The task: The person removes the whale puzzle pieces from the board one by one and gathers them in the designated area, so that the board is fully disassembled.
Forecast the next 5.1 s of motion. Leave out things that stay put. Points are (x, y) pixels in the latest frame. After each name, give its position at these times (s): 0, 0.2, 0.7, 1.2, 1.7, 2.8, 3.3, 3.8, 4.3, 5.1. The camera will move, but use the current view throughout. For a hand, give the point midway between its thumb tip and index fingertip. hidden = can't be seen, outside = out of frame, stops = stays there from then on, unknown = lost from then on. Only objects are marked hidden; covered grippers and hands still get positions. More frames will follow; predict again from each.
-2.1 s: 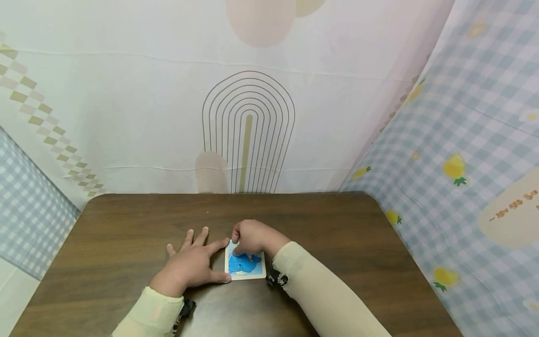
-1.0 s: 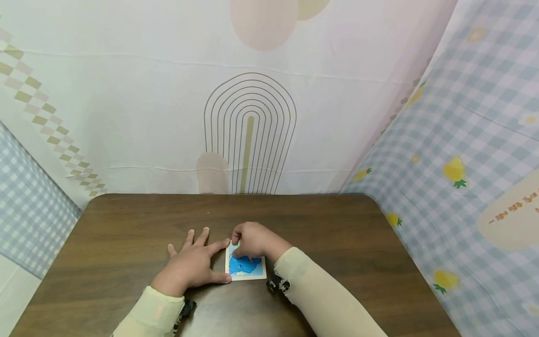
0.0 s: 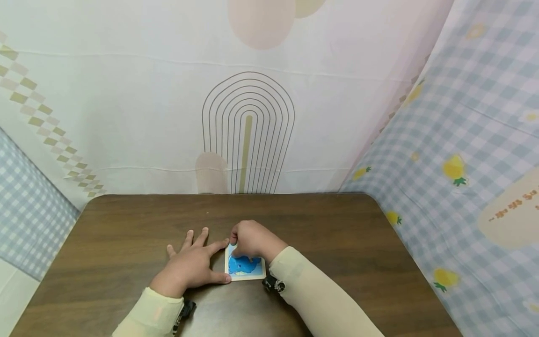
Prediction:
light blue corner puzzle piece: (232, 247) (231, 247) (231, 248) (232, 247) (233, 247) (249, 238) (274, 227) (284, 220) (290, 223) (290, 223)
right hand: (235, 251) (236, 251) (236, 251) (236, 250) (235, 250) (251, 233) (277, 222) (287, 216) (293, 218) (295, 220)

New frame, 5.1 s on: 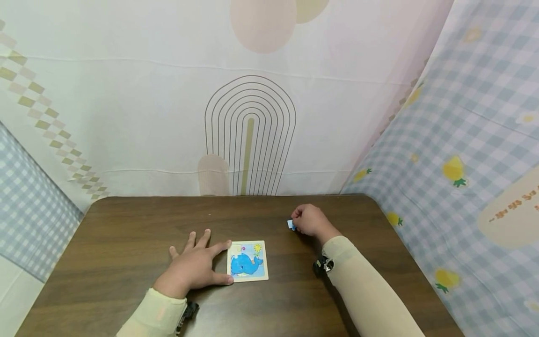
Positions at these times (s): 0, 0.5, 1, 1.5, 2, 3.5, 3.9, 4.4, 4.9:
right hand: (296, 221) (296, 221) (281, 216) (256, 239) (250, 247) (247, 248) (247, 247) stops

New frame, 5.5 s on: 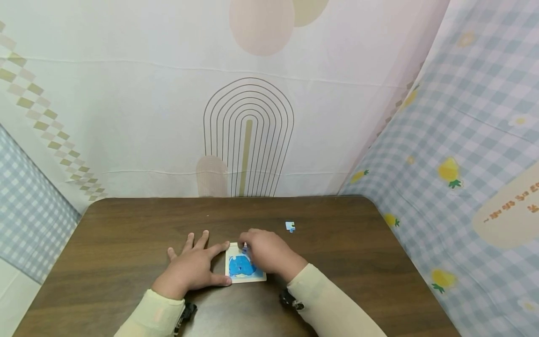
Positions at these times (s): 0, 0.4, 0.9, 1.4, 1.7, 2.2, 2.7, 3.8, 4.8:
blue puzzle piece with purple spot: (246, 248) (248, 248) (269, 234) (290, 224) (300, 221) (305, 222) stops
right hand: (245, 247) (251, 246) (270, 232) (291, 222) (302, 218) (308, 218) (308, 222) (308, 223) (302, 216)

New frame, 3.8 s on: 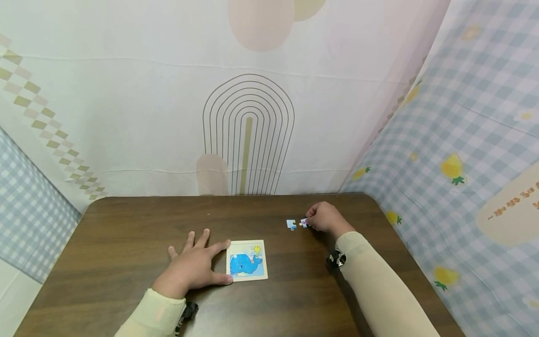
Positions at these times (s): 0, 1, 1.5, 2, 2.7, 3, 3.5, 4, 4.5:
puzzle piece with yellow star: (257, 249) (257, 249) (257, 249) (257, 249) (257, 250) (258, 250) (258, 253) (258, 252) (268, 246)
right hand: (309, 221) (303, 215) (269, 240) (262, 245) (261, 250) (262, 250) (263, 253) (263, 250) (274, 239)

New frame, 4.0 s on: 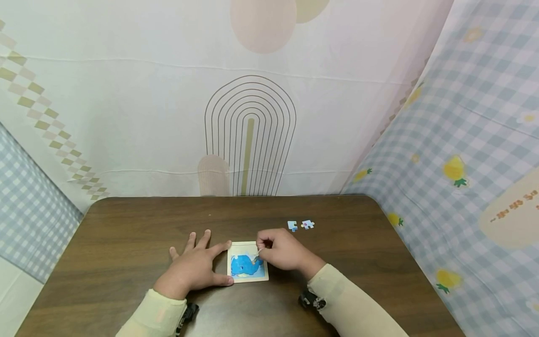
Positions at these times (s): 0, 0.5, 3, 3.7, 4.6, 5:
puzzle piece with yellow star: (259, 253) (269, 247) (321, 223) stops
right hand: (264, 251) (275, 240) (320, 214) (254, 247) (240, 261) (240, 260)

